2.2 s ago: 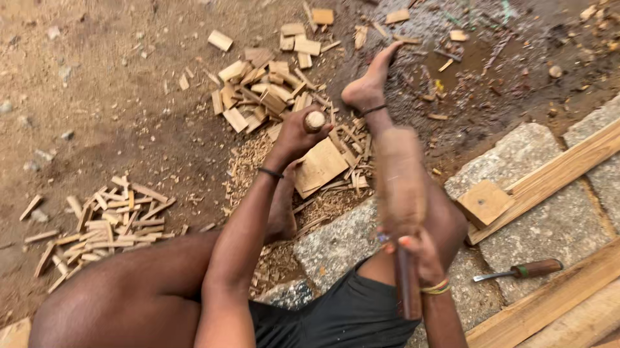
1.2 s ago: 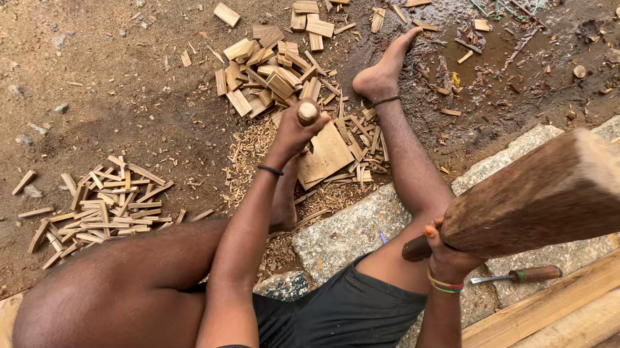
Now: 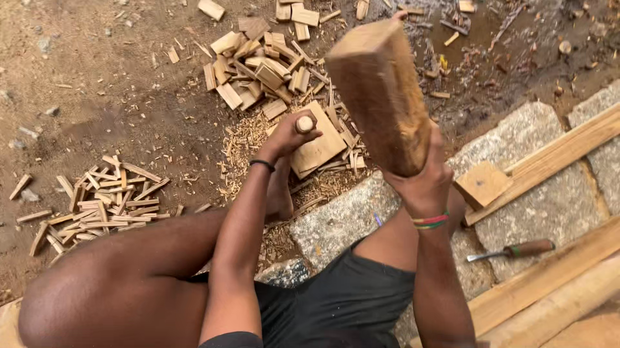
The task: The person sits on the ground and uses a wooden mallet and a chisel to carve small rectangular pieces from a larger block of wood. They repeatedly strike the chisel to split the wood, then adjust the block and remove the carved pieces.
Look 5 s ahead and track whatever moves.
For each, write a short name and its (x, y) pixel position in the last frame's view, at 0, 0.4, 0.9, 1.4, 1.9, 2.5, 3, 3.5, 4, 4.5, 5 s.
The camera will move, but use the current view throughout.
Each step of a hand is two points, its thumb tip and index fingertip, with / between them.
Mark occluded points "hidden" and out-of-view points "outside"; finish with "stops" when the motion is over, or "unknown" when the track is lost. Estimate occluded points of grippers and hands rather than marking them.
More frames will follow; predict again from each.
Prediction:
wooden mallet: (386, 106) (425, 126) (418, 127) (459, 99) (343, 134) (329, 131) (333, 139) (447, 129) (508, 132) (483, 116) (462, 118)
wide chisel with round wooden handle: (304, 127) (308, 134) (313, 127) (303, 125) (299, 137) hidden hidden (298, 122) (303, 127) (318, 137) (320, 123)
left hand: (322, 138)/(318, 133) (326, 142)/(317, 137) (333, 135)/(321, 130) (325, 131)/(314, 126) (319, 145)/(318, 129) (315, 148)/(312, 126) (316, 147)/(316, 127) (321, 128)/(311, 123) (322, 135)/(311, 131) (332, 143)/(326, 134) (332, 139)/(326, 127)
right hand: (381, 171)/(432, 126) (390, 184)/(456, 146) (387, 186)/(451, 150) (393, 171)/(474, 135) (363, 179)/(392, 134) (354, 179)/(373, 133) (352, 182)/(373, 137) (411, 180)/(466, 147) (437, 179)/(486, 162) (411, 179)/(491, 155) (401, 181)/(471, 153)

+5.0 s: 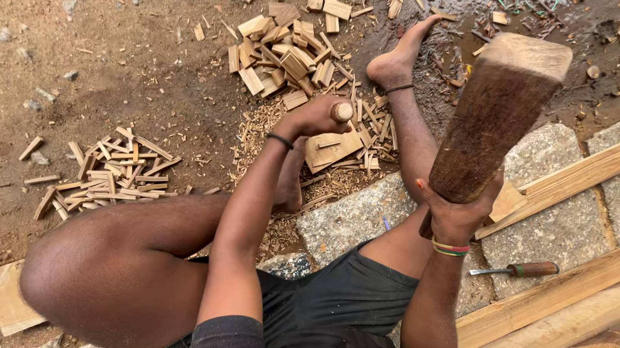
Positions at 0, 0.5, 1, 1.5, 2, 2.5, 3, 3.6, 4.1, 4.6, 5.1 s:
wooden mallet: (489, 126) (475, 110) (355, 132) (351, 132) (400, 169) (340, 213) (348, 210) stops
wide chisel with round wooden handle: (340, 114) (322, 113) (317, 113) (313, 113) (309, 112) (287, 39) (205, 14) (238, 130) (224, 118) (218, 127) (214, 126)
thin split wood strips: (329, 144) (329, 144) (329, 144) (329, 144) (329, 144) (329, 144) (329, 144) (329, 144) (329, 129) (325, 119) (321, 99)
left hand: (350, 132)/(345, 119) (341, 128)/(330, 121) (330, 134)/(326, 127) (331, 131)/(334, 121) (329, 122)/(320, 116) (315, 50)/(305, 38) (266, 38)/(248, 33) (253, 148)/(258, 136) (252, 144)/(250, 126) (245, 147)/(239, 133) (242, 147)/(240, 131)
right hand: (418, 182)/(495, 162) (406, 178)/(494, 151) (378, 173)/(409, 128) (374, 171)/(392, 126) (378, 213)/(423, 177) (362, 247)/(367, 226) (384, 126)/(388, 125) (356, 108)/(360, 103) (332, 142)/(337, 125) (322, 129)/(333, 113) (322, 110)/(330, 100)

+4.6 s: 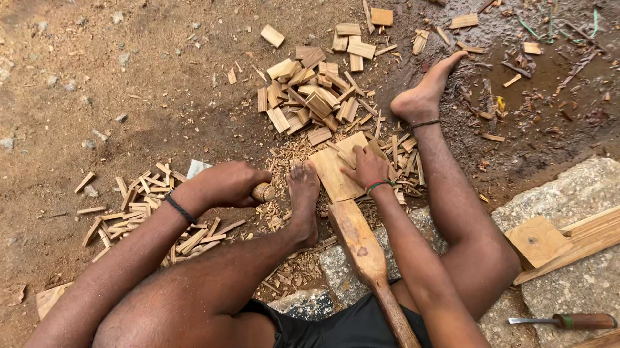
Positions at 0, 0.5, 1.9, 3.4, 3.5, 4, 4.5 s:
wooden mallet: (368, 259) (368, 259) (368, 259) (368, 259) (368, 259) (368, 248) (437, 240)
wide chisel with round wooden handle: (237, 184) (234, 182) (229, 150) (257, 146) (254, 147) (243, 111) (378, 141)
thin split wood strips: (347, 159) (342, 141) (325, 106) hidden hidden hidden hidden
small rectangular wood piece: hidden hidden hidden (349, 158) (355, 162) (350, 177) (350, 177)
left hand: (263, 202)/(258, 188) (260, 202)/(259, 186) (256, 149)/(242, 143) (279, 156)/(268, 144) (270, 154)/(262, 140) (283, 126)/(274, 115) (404, 155)/(399, 136)
right hand: (343, 170)/(355, 153) (343, 152)/(351, 142) (326, 109)/(334, 97) (346, 161)/(344, 148) (353, 165)/(358, 147) (367, 283)/(395, 236) (438, 298)/(448, 255)

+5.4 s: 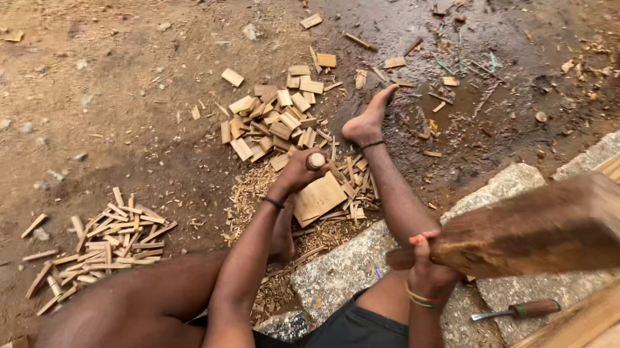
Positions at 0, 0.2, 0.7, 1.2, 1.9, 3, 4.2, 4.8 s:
wooden mallet: (528, 232) (534, 243) (518, 233) (373, 157) (458, 150) (432, 144) (410, 160) (384, 160)
wide chisel with round wooden handle: (314, 162) (315, 165) (313, 165) (311, 169) (306, 168) (301, 166) (311, 174) (307, 170)
left hand: (330, 170)/(326, 161) (332, 171)/(323, 165) (330, 177)/(326, 169) (327, 178)/(321, 168) (324, 175)/(316, 172) (320, 172)/(311, 169) (330, 184)/(318, 177) (326, 181)/(318, 172)
right hand: (418, 238)/(436, 236) (424, 232)/(481, 234) (467, 243)/(422, 217) (378, 200)/(399, 176) (404, 203)/(446, 186) (387, 202)/(434, 180) (380, 216)/(412, 195) (378, 215)/(417, 186)

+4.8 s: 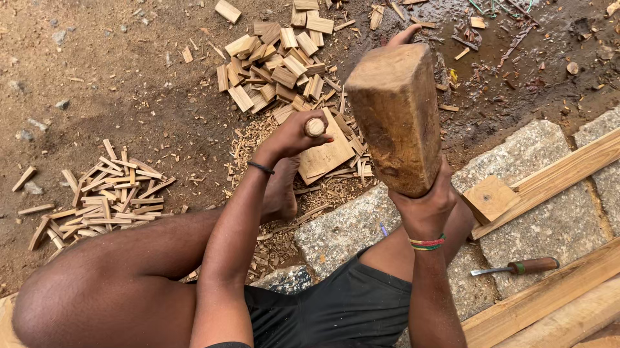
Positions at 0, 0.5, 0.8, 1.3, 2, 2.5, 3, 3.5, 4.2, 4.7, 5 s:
wooden mallet: (399, 121) (337, 125) (338, 147) (405, 165) (331, 140) (361, 208) (342, 225) (329, 227) stops
wide chisel with round wooden handle: (313, 129) (307, 133) (304, 136) (299, 140) (292, 145) (296, 104) (275, 82) (135, 94) (193, 158) (169, 160) (171, 164)
left hand: (333, 142)/(324, 132) (317, 147)/(318, 134) (307, 142)/(310, 129) (313, 152)/(308, 143) (302, 154)/(299, 138) (321, 115)/(310, 108) (294, 89)/(282, 81) (193, 109)/(174, 97) (217, 176)/(215, 161) (195, 173)/(186, 158) (196, 174)/(190, 164)
right hand: (387, 180)/(434, 151) (367, 170)/(394, 130) (370, 193)/(388, 150) (392, 221)/(442, 189) (357, 183)/(380, 145) (368, 246)/(383, 215) (357, 252)/(362, 222) (339, 171)/(337, 157) (296, 160)/(301, 156) (315, 147)/(319, 141) (317, 155)/(316, 128)

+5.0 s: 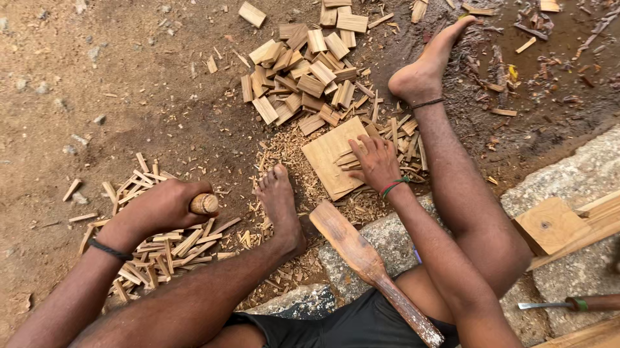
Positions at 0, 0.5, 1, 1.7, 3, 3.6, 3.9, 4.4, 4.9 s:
wide chisel with round wooden handle: (194, 205) (157, 197) (151, 164) (166, 188) (198, 170) (189, 199) (188, 193) (188, 171) (201, 149)
bunch of thin wood sticks: (348, 159) (361, 149) (231, 174) hidden hidden hidden hidden hidden hidden
small flat wood block: hidden hidden hidden hidden hidden (280, 74) (288, 66) (336, 135) (338, 160)
left hand: (218, 216)/(214, 200) (182, 204)/(175, 190) (184, 166)/(165, 152) (198, 190)/(182, 192) (229, 175)/(214, 174) (214, 203)/(200, 204) (216, 199)/(204, 198) (224, 179)/(207, 172) (238, 160)/(221, 152)
right hand: (352, 175)/(352, 146) (364, 159)/(368, 142) (247, 179)/(253, 162) (289, 61)/(296, 59) (311, 83)/(314, 75) (274, 82)/(295, 72) (289, 87)/(298, 75) (342, 145)/(345, 135) (343, 162)/(342, 154)

